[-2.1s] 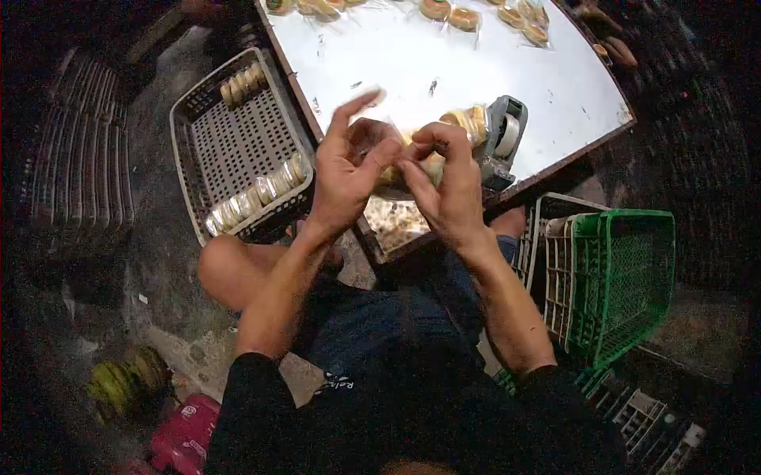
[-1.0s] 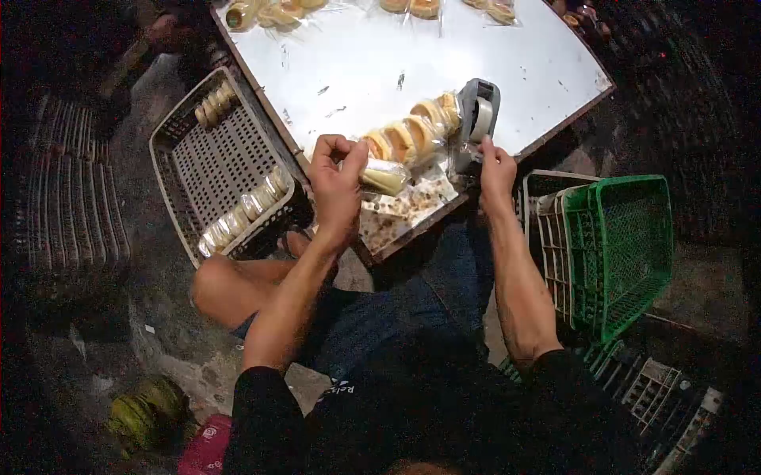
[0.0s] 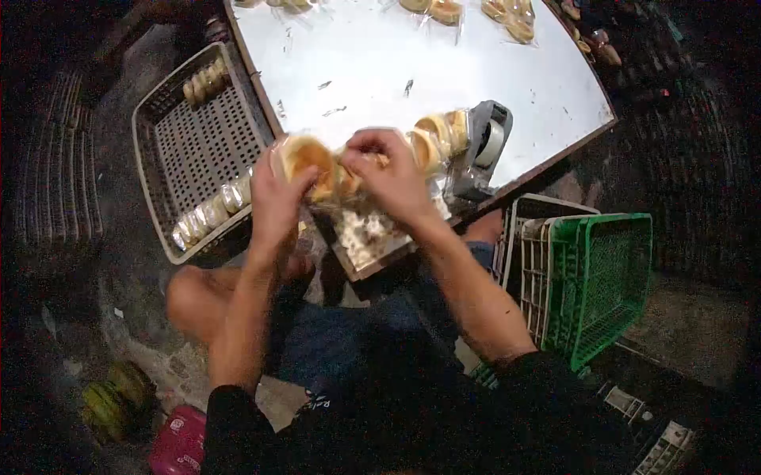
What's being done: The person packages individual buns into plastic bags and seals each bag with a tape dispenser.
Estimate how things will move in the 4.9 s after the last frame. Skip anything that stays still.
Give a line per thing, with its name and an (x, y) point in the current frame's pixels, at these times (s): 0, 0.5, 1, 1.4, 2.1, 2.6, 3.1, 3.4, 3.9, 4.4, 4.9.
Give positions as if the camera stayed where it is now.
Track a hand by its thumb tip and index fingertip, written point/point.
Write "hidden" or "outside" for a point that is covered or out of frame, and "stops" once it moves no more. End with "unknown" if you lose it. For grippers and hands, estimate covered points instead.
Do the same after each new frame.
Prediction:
bagged bun with green label: (306, 165) (340, 185) hidden hidden hidden hidden hidden hidden hidden (342, 199) (342, 199)
bagged bun with green label: (446, 12) (440, 12) (360, 197) (401, 199) (375, 235) (368, 255) (348, 234) (361, 253) (379, 213) (398, 217) (395, 221)
left hand: (317, 161)/(299, 141) (343, 124)/(296, 121) (352, 147)/(350, 140) (386, 185)/(392, 160) (340, 145)/(342, 152) (316, 158)/(300, 140) (351, 175)/(342, 167) (356, 178)/(329, 125) (378, 191)/(367, 182) (369, 179)/(344, 182) (372, 185)/(355, 187)
right hand: (346, 156)/(355, 147) (433, 19)/(446, 14) (384, 141)/(394, 116) (442, 179)/(455, 150) (447, 153)/(437, 153) (446, 169)/(429, 167) (363, 206)/(351, 188) (375, 194)/(379, 176) (399, 184)/(405, 179) (487, 175)/(485, 184) (448, 202)/(446, 202)

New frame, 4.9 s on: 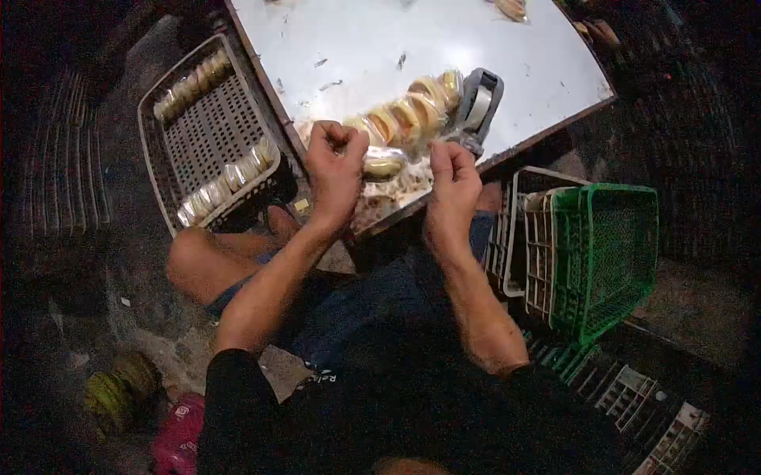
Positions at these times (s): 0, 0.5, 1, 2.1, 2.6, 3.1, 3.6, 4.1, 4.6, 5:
bagged bun with green label: (336, 158) (336, 158) (336, 158) (340, 151) (207, 105) (233, 134) (230, 140) (228, 147) stops
bagged bun with green label: (382, 164) (438, 218) (429, 202) (326, 157) (197, 112) (225, 139) (222, 146) (219, 153) stops
row of bagged buns: (397, 120) (397, 120) (397, 120) (372, 129) (220, 94) (245, 129) stops
bagged bun with green label: hidden hidden hidden hidden hidden hidden (322, 13) (355, 112) (378, 176) (300, 151)
left hand: (360, 136)/(344, 139) (437, 189)/(423, 183) (430, 164)/(415, 160) (354, 156)/(304, 119) (211, 126)/(191, 89) (236, 146)/(223, 122) (247, 78)/(232, 43) (282, 64)/(319, 85) (314, 103)/(348, 115) (285, 96)/(286, 94)
right hand: (435, 149)/(434, 152) (455, 182)/(458, 176) (430, 175)/(420, 173) (393, 115)/(399, 91) (218, 100)/(208, 81) (250, 24)/outside (342, 41)/(343, 40) (365, 130)/(408, 94) (448, 111)/(439, 109) (377, 88)/(362, 92)

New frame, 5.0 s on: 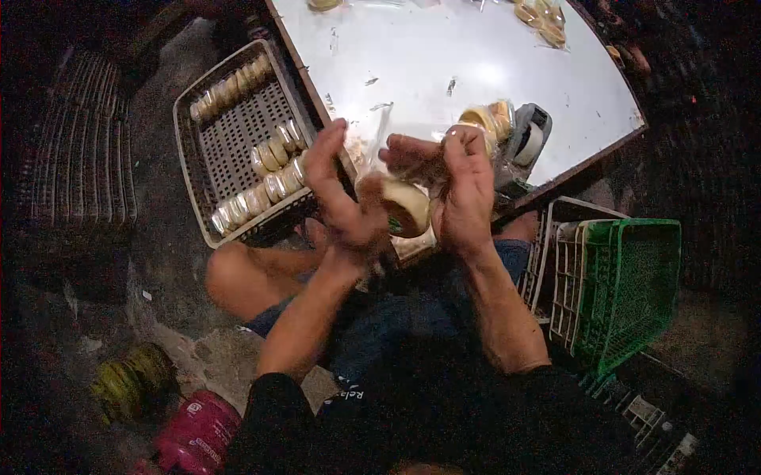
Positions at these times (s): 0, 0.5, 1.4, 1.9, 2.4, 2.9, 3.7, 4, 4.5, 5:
bagged bun with green label: (400, 207) (394, 201) (422, 199) (436, 205) (431, 218) (453, 135) (437, 137) stops
bagged bun with green label: hidden hidden hidden hidden hidden outside (313, 84) (383, 150) (465, 214) (429, 201)
left hand: (361, 129)/(357, 124) (398, 163)/(387, 162) (429, 177)/(419, 187) (449, 180)/(432, 188) (440, 190)/(424, 191) (481, 129)/(462, 119) (322, 92)/(295, 73) (367, 93)/(361, 95) (476, 181)/(445, 140) (436, 164)/(427, 152)
right hand: (459, 136)/(442, 137) (404, 195)/(403, 172) (453, 184)/(463, 176) (541, 176)/(531, 185) (451, 198)/(450, 182) (514, 96)/(511, 97) (329, 41)/(327, 23) (417, 125)/(410, 122) (534, 160)/(519, 156) (437, 191)/(449, 157)

